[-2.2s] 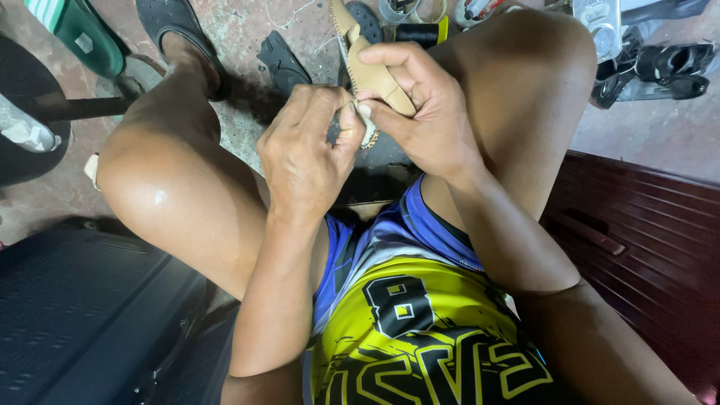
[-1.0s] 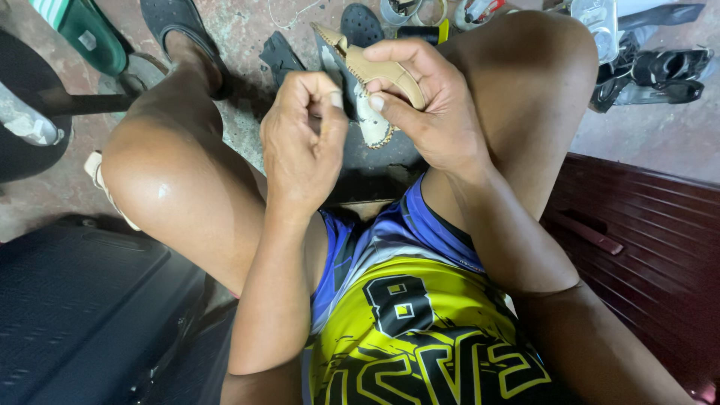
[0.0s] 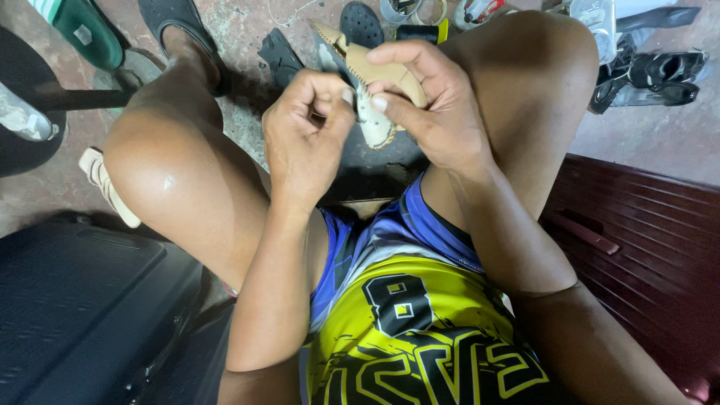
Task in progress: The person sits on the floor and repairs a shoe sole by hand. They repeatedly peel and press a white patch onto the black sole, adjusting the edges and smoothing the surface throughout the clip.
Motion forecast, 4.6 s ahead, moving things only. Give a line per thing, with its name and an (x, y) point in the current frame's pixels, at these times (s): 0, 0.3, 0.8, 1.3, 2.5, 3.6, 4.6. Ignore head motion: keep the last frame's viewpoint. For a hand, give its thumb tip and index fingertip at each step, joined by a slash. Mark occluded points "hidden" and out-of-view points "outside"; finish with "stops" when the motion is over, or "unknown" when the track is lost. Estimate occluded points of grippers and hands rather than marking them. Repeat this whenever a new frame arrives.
tan strapped sandal with peeling black sole: (360, 81) (383, 67) (381, 72) (378, 74) (370, 57) (430, 58) (393, 46)
left hand: (346, 95)/(344, 93) (378, 120)/(360, 96) (368, 101)/(368, 87) (358, 98)/(352, 92) (355, 101)/(348, 90) (380, 81)/(386, 90) (382, 72)/(373, 70)
right hand: (372, 102)/(373, 58) (390, 107)/(398, 34) (393, 102)/(397, 23) (380, 94)/(390, 33) (388, 98)/(384, 46) (465, 83)/(457, 30) (410, 74)/(411, 24)

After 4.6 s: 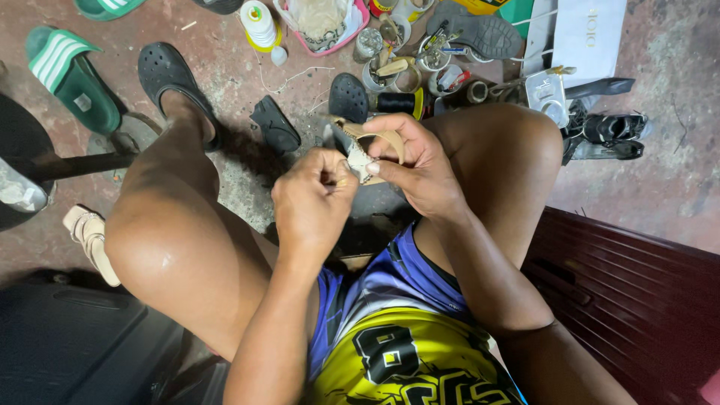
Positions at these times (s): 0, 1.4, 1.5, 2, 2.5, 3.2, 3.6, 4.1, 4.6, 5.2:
tan strapped sandal with peeling black sole: (354, 146) (361, 148) (365, 151) (380, 155) (380, 167) (382, 173) (382, 173) (382, 176) (383, 174) (383, 168)
left hand: (346, 167)/(339, 165) (363, 171)/(363, 151) (366, 170)/(364, 155) (370, 176)/(375, 164) (371, 185)/(374, 171) (371, 190)/(378, 175) (372, 189)/(367, 178) (370, 191)/(372, 183) (372, 191)/(371, 174) (368, 184)/(365, 173)
right hand: (370, 168)/(369, 129) (382, 158)/(382, 120) (383, 157)/(381, 121) (386, 161)/(382, 126) (386, 170)/(376, 134) (385, 175)/(374, 140) (385, 175)/(373, 140) (385, 177)/(373, 141) (386, 175)/(372, 139) (389, 168)/(378, 132)

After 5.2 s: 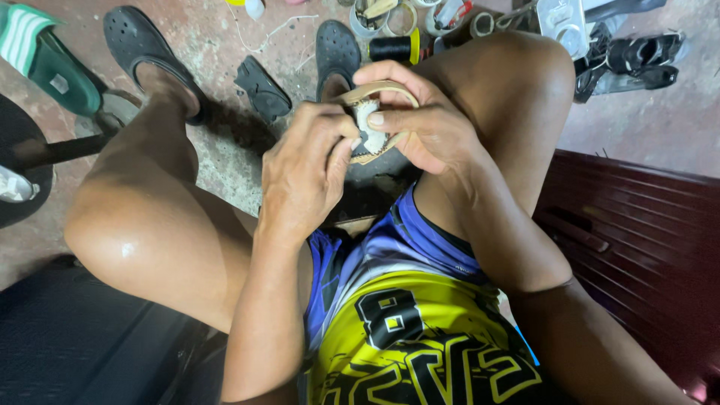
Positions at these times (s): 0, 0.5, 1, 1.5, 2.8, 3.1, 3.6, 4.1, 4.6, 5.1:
tan strapped sandal with peeling black sole: (368, 119) (359, 87) (345, 94) (346, 104) (321, 86) (303, 86) (205, 66) (189, 27) (190, 43) (200, 63)
left hand: (351, 140)/(345, 128) (348, 132)/(340, 124) (335, 132)/(333, 131) (335, 129)/(342, 128) (292, 90)/(296, 88) (307, 111)/(301, 82) (101, 60)/outside (160, 18)/outside (169, 37)/outside (181, 45)/(147, 4)
right hand: (375, 119)/(359, 78) (360, 117)/(370, 71) (348, 124)/(354, 83) (356, 121)/(364, 75) (404, 110)/(390, 53) (360, 105)/(351, 47) outside outside (203, 36)/outside (208, 70)/outside

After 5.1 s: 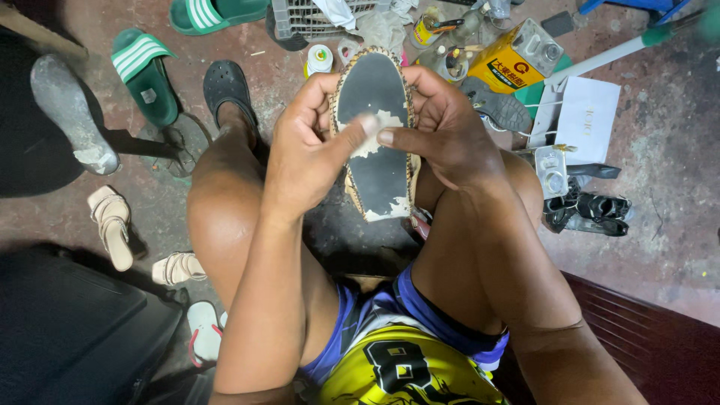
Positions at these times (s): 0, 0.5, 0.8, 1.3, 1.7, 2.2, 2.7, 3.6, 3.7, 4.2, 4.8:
tan strapped sandal with peeling black sole: (376, 135) (377, 136) (378, 142) (379, 149) (376, 149) (369, 154) stops
left hand: (372, 123)/(363, 96) (355, 99)/(349, 69) (373, 115)/(352, 66) (375, 125)/(354, 67) (358, 112)/(351, 75) (358, 107)/(344, 76) (354, 124)/(340, 81) (339, 107)/(335, 76) (348, 120)/(337, 75) (343, 108)/(338, 73) (338, 105)/(329, 67)
right hand: (380, 140)/(378, 87) (381, 142)/(377, 85) (382, 148)/(374, 92) (380, 151)/(370, 102) (378, 150)/(369, 101) (373, 155)/(360, 106) (370, 157)/(360, 111) (372, 157)/(361, 108) (372, 154)/(361, 106) (375, 155)/(364, 105) (374, 162)/(359, 110)

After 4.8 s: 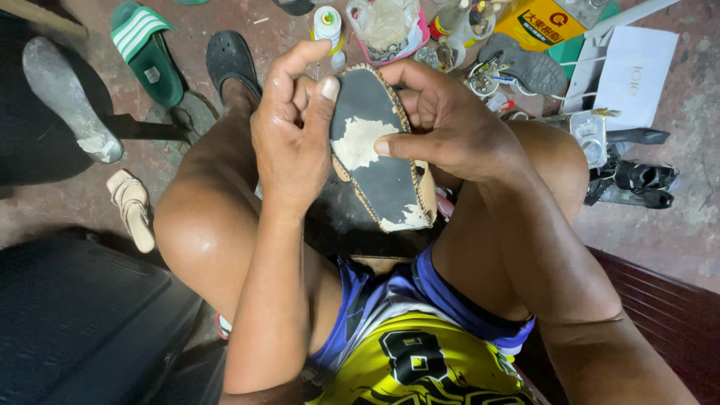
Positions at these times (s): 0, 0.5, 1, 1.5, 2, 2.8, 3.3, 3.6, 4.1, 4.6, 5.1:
tan strapped sandal with peeling black sole: (376, 147) (378, 145) (380, 148) (383, 144) (384, 151) (384, 152) (381, 155) (389, 151) (394, 157) (351, 161) (285, 162)
left hand: (337, 86)/(322, 41) (363, 113)/(339, 54) (366, 127)/(337, 59) (369, 147)/(336, 63) (353, 135)/(337, 65) (343, 143)/(335, 73) (371, 119)/(356, 65) (386, 137)/(360, 62) (375, 117)/(361, 76) (349, 145)/(315, 86) (260, 133)/(234, 106)
right hand: (379, 151)/(361, 91) (376, 137)/(361, 82) (378, 140)/(362, 86) (378, 133)/(366, 79) (381, 138)/(364, 90) (381, 140)/(367, 93) (380, 146)/(368, 94) (389, 142)/(377, 81) (397, 147)/(380, 90) (352, 156)/(334, 102) (291, 158)/(266, 109)

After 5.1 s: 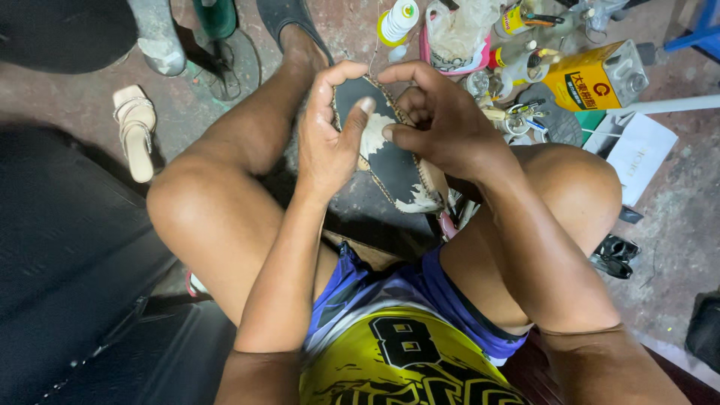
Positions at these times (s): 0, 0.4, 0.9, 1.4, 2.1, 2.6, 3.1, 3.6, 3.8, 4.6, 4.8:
tan strapped sandal with peeling black sole: (381, 142) (384, 159) (393, 154) (367, 149) (378, 156) (379, 157) (376, 144) (377, 140) (373, 140) (371, 144) (371, 146)
left hand: (368, 105)/(360, 71) (355, 113)/(351, 80) (387, 135)/(369, 80) (354, 122)/(328, 76) (374, 124)/(349, 82) (373, 136)/(350, 86) (370, 131)/(358, 88) (373, 130)/(361, 87) (368, 130)/(354, 88) (372, 128)/(350, 91) (365, 118)/(350, 87)
right hand: (388, 140)/(383, 85) (391, 156)/(386, 107) (406, 150)/(414, 126) (373, 136)/(382, 115) (384, 145)/(392, 125) (388, 142)/(397, 124) (384, 140)/(398, 119) (397, 130)/(405, 124) (408, 118)/(415, 116) (389, 148)/(398, 137) (389, 145)/(395, 137)

